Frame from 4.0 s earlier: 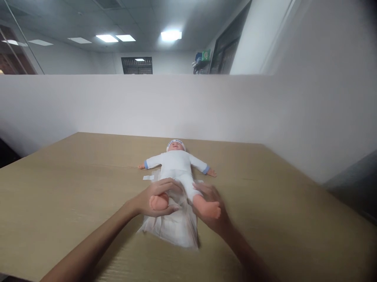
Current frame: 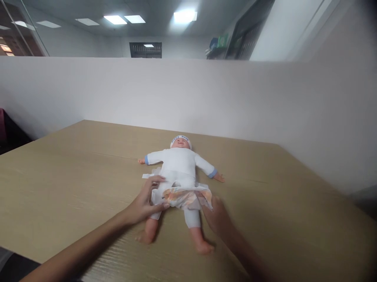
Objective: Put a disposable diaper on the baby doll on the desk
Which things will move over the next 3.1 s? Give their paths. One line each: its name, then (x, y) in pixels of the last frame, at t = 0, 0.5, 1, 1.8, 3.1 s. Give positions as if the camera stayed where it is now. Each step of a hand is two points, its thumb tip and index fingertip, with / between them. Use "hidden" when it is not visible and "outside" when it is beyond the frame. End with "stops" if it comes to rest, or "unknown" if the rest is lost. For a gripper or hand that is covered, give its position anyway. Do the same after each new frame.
white disposable diaper with orange print: (180, 196) (178, 180) (177, 179) (176, 178) (177, 182)
left hand: (166, 205)/(163, 185) (167, 162)/(169, 160) (167, 162)/(173, 166) (167, 160)/(170, 161) (196, 178)/(194, 172)

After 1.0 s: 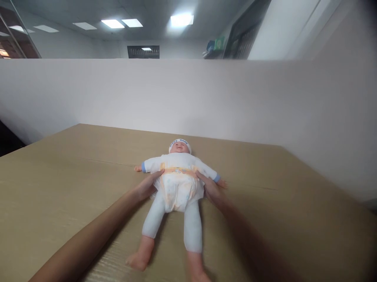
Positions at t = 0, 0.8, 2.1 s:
left hand: (166, 169)/(172, 172) (165, 167)/(170, 168) (198, 187)/(196, 180)
right hand: (195, 170)/(190, 169) (188, 178)/(189, 164) (204, 195)/(201, 188)

